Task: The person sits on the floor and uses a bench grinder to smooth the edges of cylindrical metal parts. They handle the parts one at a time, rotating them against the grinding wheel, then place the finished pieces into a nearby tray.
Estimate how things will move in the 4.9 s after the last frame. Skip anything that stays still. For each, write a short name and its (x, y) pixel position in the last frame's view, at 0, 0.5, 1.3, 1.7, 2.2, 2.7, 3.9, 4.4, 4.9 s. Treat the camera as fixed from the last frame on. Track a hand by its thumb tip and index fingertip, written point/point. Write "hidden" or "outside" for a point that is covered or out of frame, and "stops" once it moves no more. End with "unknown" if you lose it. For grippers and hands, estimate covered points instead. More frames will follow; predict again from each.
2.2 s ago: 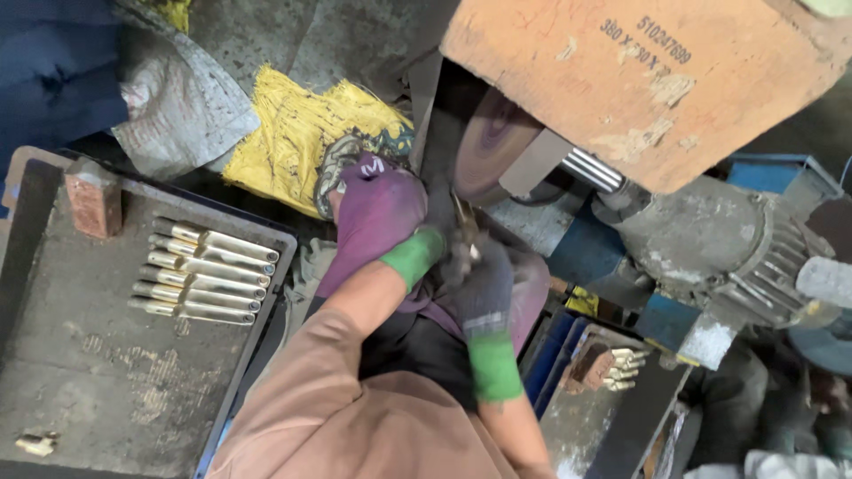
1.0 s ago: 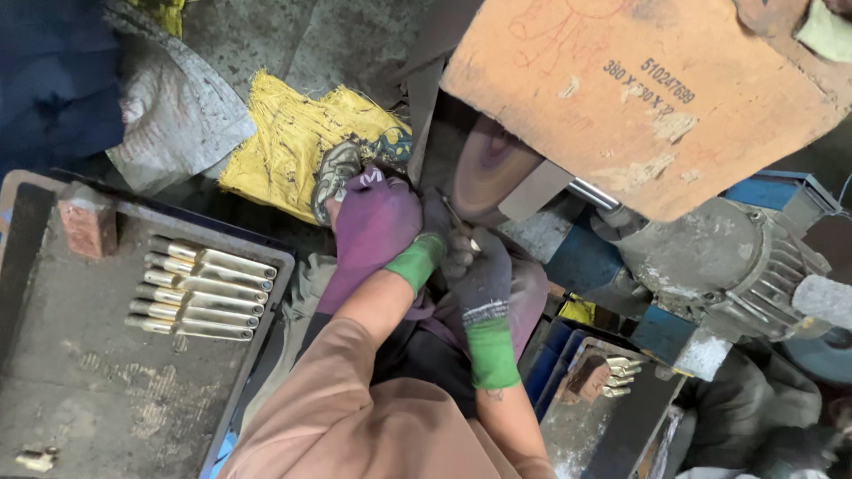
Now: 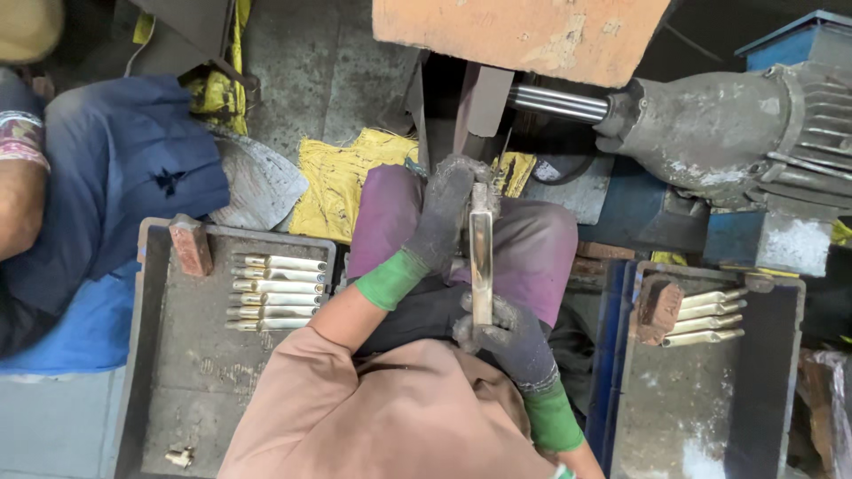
cylindrical brass part: (481, 255) (485, 253) (473, 187) (471, 186) (475, 189) (472, 195) (460, 197) (479, 263) (491, 290)
left hand: (466, 168)/(477, 175) (478, 168)/(482, 165) (433, 156)/(466, 157) (437, 156)/(471, 156) (441, 165)/(472, 173) (435, 165)/(466, 165) (424, 157)/(450, 162) (444, 165)/(468, 181) (459, 185)/(490, 202)
right hand: (475, 327)/(466, 305) (484, 314)/(472, 283) (484, 176)/(469, 177) (477, 164)/(463, 166) (478, 164)/(468, 166) (477, 173)/(469, 179) (459, 193)/(454, 187) (482, 325)/(465, 306) (485, 363)/(469, 329)

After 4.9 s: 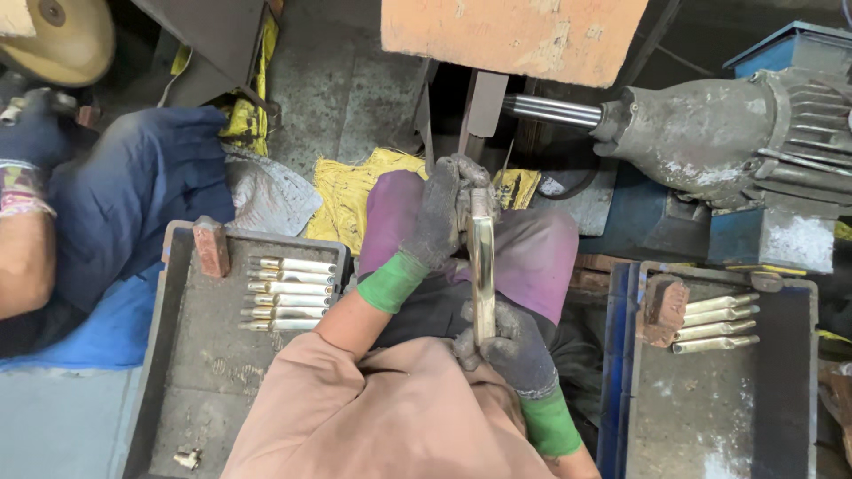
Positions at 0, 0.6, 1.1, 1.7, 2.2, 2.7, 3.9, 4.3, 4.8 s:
cylindrical brass part: (483, 266) (478, 265) (474, 261) (735, 328) (731, 360) (728, 350) hidden hidden hidden
left hand: (444, 161)/(475, 179) (441, 162)/(471, 178) (445, 159)/(472, 174) (399, 186)/(396, 188) (367, 173)/(379, 196) (370, 177)/(385, 195) (355, 182)/(375, 191) (311, 207)/(339, 209) (229, 321)/(221, 325)
right hand: (483, 340)/(468, 312) (474, 342)/(468, 304) (469, 336)/(465, 296) (719, 361)/(701, 348) (701, 360)/(713, 357) (688, 358)/(693, 362) (569, 225)/(573, 210) (455, 235)/(454, 238) (461, 211)/(458, 210)

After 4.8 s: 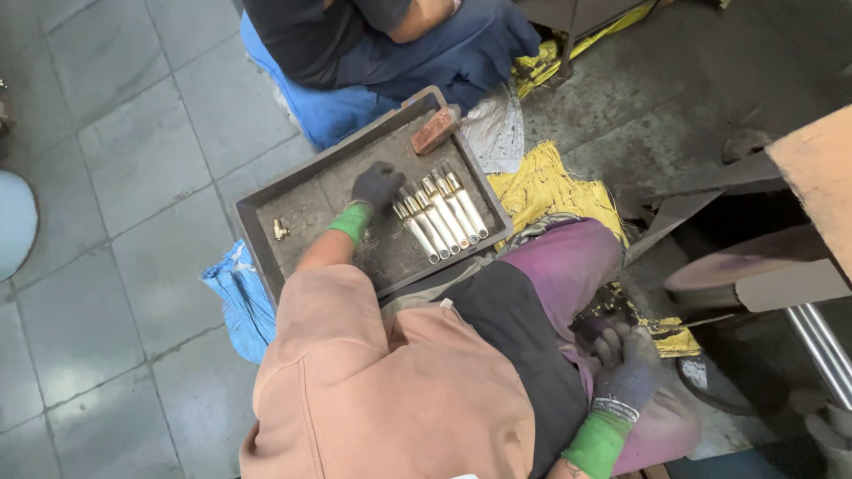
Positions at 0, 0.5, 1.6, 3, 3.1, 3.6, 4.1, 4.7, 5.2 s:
cylindrical brass part: (466, 202) (466, 202) (463, 211) (671, 403) (663, 389) (652, 384) (645, 387) (644, 386) (656, 393)
left hand: (400, 178)/(390, 171) (431, 167)/(435, 154) (510, 216)/(508, 199) (607, 334)/(627, 325) (627, 355)/(647, 355) (622, 346)/(624, 359) (633, 322)/(661, 366) (617, 331)/(609, 356) (627, 348)/(633, 378)
right hand: (639, 335)/(634, 329) (637, 326)/(629, 323) (635, 328)/(625, 326) (659, 392)/(700, 395) (647, 376)/(700, 388) (630, 346)/(682, 354) (629, 373)/(673, 382) (634, 378)/(674, 377) (653, 391)/(682, 392)

